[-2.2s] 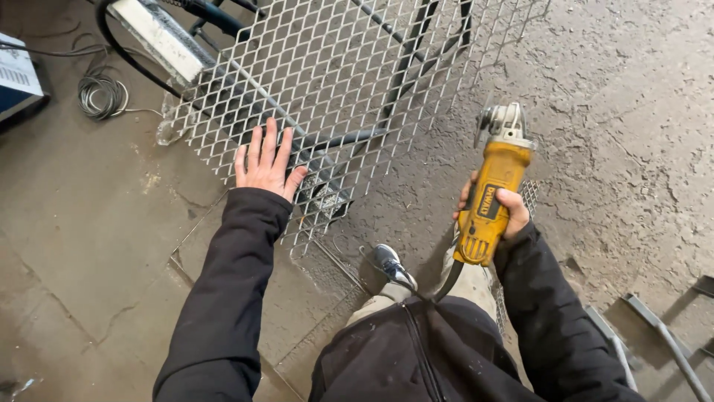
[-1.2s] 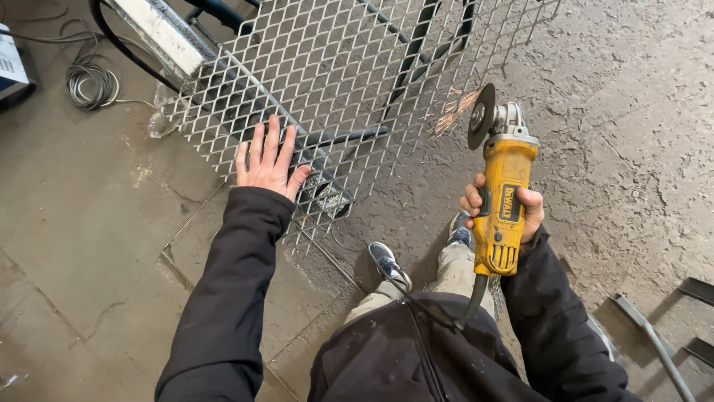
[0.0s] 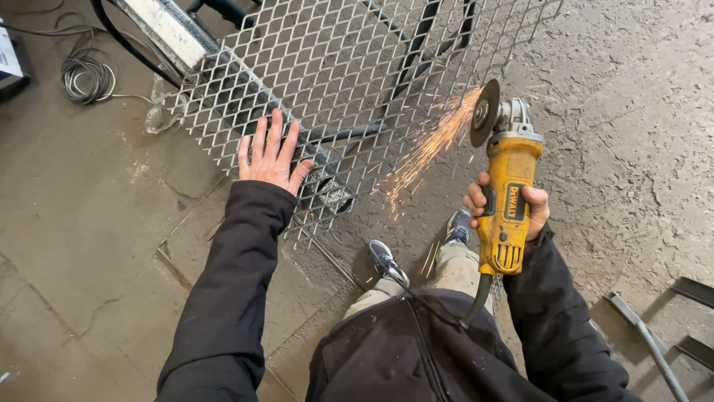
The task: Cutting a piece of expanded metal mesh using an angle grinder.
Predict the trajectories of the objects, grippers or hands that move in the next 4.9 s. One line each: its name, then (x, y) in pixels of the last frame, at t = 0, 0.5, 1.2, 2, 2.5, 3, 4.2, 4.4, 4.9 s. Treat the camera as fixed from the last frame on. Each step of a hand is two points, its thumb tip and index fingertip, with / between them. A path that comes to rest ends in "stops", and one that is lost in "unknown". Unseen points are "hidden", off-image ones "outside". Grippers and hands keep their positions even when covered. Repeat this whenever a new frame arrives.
yellow DeWalt angle grinder: (509, 182) (508, 180) (504, 181) (499, 176) (500, 173) (494, 182) (559, 157) (549, 150) (562, 139)
left hand: (312, 162)/(295, 122) (313, 162)/(297, 122) (316, 163)/(297, 121) (315, 161)/(297, 119) (315, 159)/(297, 118) (314, 158)/(297, 117) (578, 216)/(552, 192) (592, 165)/(574, 160) (599, 145)/(585, 135)
right hand: (531, 190)/(487, 183) (531, 190)/(487, 182) (524, 185)/(480, 176) (520, 178)/(477, 169) (517, 175)/(476, 167) (512, 181)/(472, 176) (562, 198)/(584, 159) (582, 182)/(590, 148) (599, 174)/(602, 130)

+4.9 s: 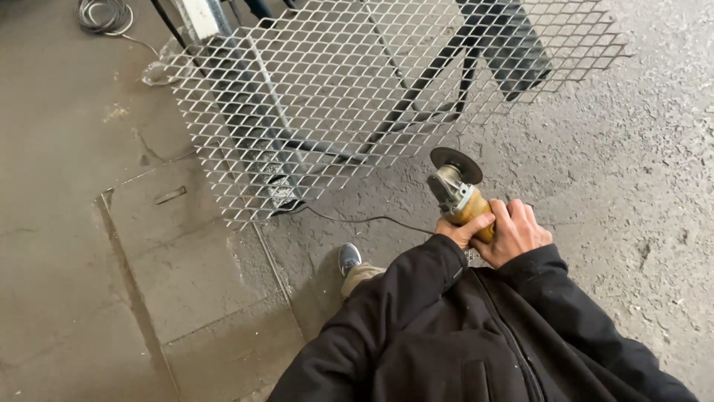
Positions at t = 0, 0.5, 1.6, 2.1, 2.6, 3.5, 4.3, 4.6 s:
yellow DeWalt angle grinder: (464, 201) (470, 204) (476, 199) stops
left hand: (487, 218)/(483, 207) (494, 221)/(490, 207) (502, 215)/(500, 203) stops
right hand: (477, 240)/(491, 206) (483, 239)/(496, 201) (495, 233)/(501, 196) (497, 231)/(501, 194) (496, 230)/(501, 193) (493, 230)/(498, 193) (492, 230)/(501, 194) (493, 234)/(505, 197)

